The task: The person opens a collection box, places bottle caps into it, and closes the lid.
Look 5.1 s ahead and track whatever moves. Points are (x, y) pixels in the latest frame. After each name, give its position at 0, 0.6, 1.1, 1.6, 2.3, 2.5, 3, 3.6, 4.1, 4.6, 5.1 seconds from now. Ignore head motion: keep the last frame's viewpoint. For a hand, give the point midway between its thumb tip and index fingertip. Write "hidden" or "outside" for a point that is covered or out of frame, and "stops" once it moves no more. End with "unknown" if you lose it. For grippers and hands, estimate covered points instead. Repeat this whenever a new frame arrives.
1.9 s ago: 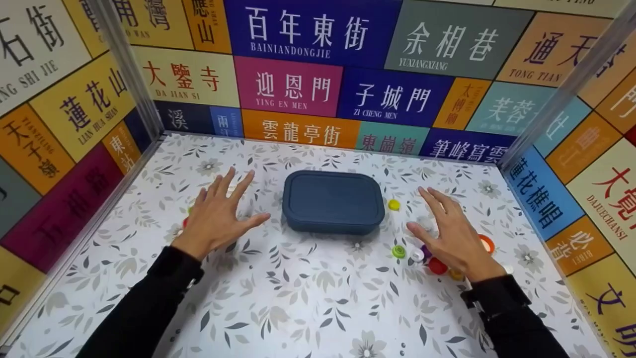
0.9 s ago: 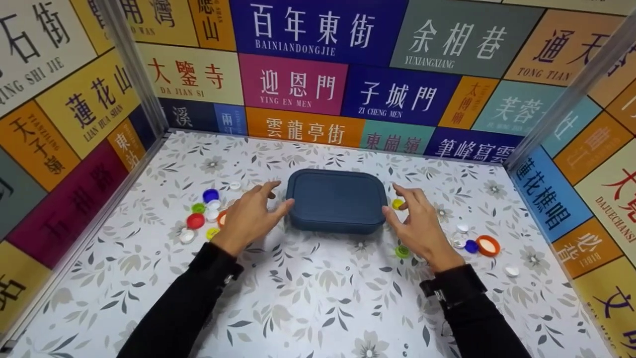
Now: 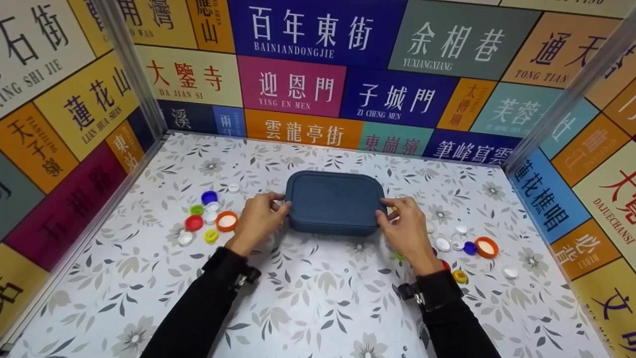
left hand: (295, 196) (296, 206) (298, 210) (298, 207) (299, 209) (298, 208) (298, 213) (298, 218) (299, 215) (294, 207) (308, 208)
right hand: (385, 202) (388, 207) (376, 206) (326, 218) (318, 230) (318, 230) (320, 232) (308, 231) (307, 229) (309, 229) (312, 232)

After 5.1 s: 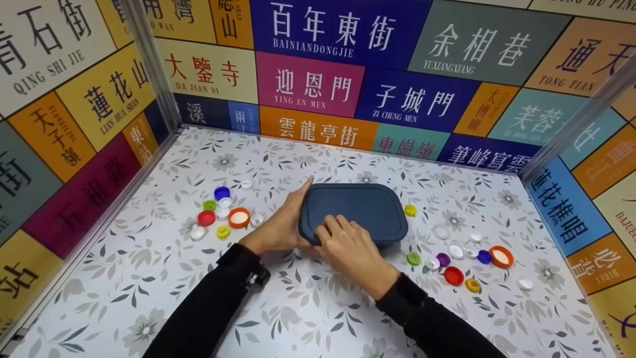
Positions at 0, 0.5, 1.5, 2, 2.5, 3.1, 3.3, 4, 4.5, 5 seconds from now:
dark blue lid: (354, 212) (355, 213) (357, 213) (359, 212) (359, 212) (360, 212) (358, 213) (353, 214) (357, 217) (374, 199)
left hand: (321, 208) (320, 211) (319, 211) (317, 211) (314, 203) (315, 203) (314, 203) (310, 200) (305, 201) (299, 200)
right hand: (325, 233) (327, 235) (328, 229) (329, 231) (329, 229) (340, 226) (366, 209) (408, 208) (411, 203) (431, 193)

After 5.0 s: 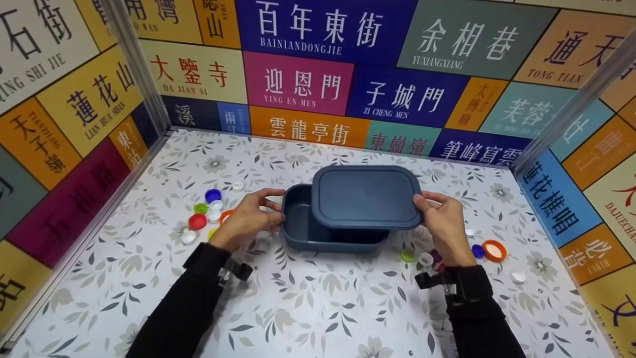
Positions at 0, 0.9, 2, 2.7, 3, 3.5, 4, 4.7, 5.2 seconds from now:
dark blue lid: (367, 197) (411, 167) (406, 174) (438, 187) stops
right hand: (423, 189) (450, 176) (435, 189) (457, 210) (459, 217) (459, 219) (456, 216) (457, 198) (431, 193)

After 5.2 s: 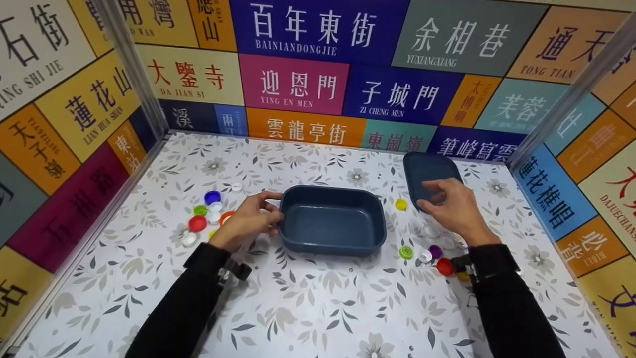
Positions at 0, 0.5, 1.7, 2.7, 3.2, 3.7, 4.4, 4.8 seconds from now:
yellow bottle cap: (400, 204) (400, 204) (400, 205) (362, 206) (358, 218) stops
right hand: (428, 190) (409, 195) (404, 200) (368, 202) (365, 206) (376, 198) (418, 212) (414, 236)

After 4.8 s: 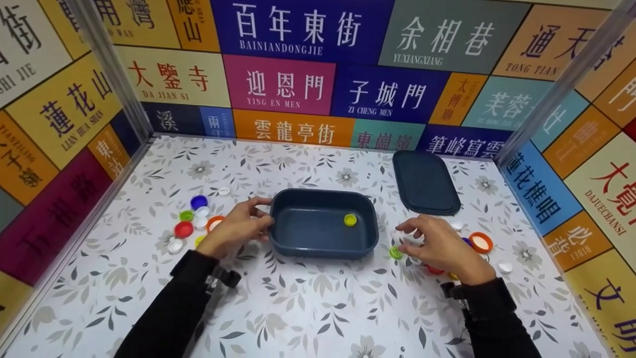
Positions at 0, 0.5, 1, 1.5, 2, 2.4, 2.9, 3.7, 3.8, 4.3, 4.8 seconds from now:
green bottle cap: (396, 253) (396, 253) (395, 251) (394, 249) (389, 223) (375, 217) (353, 225) (349, 237) stops
right hand: (404, 236) (401, 247) (401, 249) (401, 245) (398, 220) (383, 214) (361, 222) (359, 222) (360, 221) (379, 214) (406, 219)

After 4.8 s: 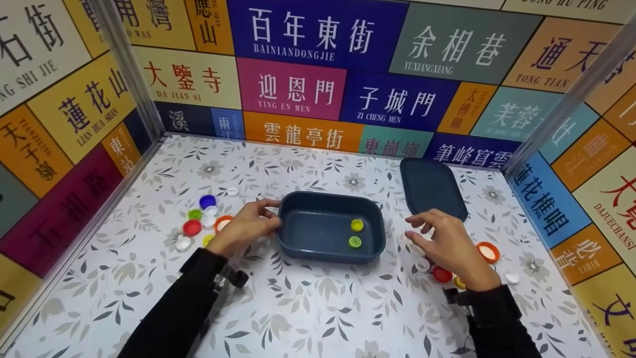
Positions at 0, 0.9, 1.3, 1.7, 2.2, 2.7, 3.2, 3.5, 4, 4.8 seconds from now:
purple bottle cap: hidden (431, 257) (431, 257) (430, 257) (425, 255) (421, 252) (407, 235) (393, 227) (374, 229) (365, 241)
right hand: (413, 225) (432, 248) (435, 251) (436, 251) (431, 252) (424, 250) (415, 234) (400, 227) (379, 227) (377, 228)

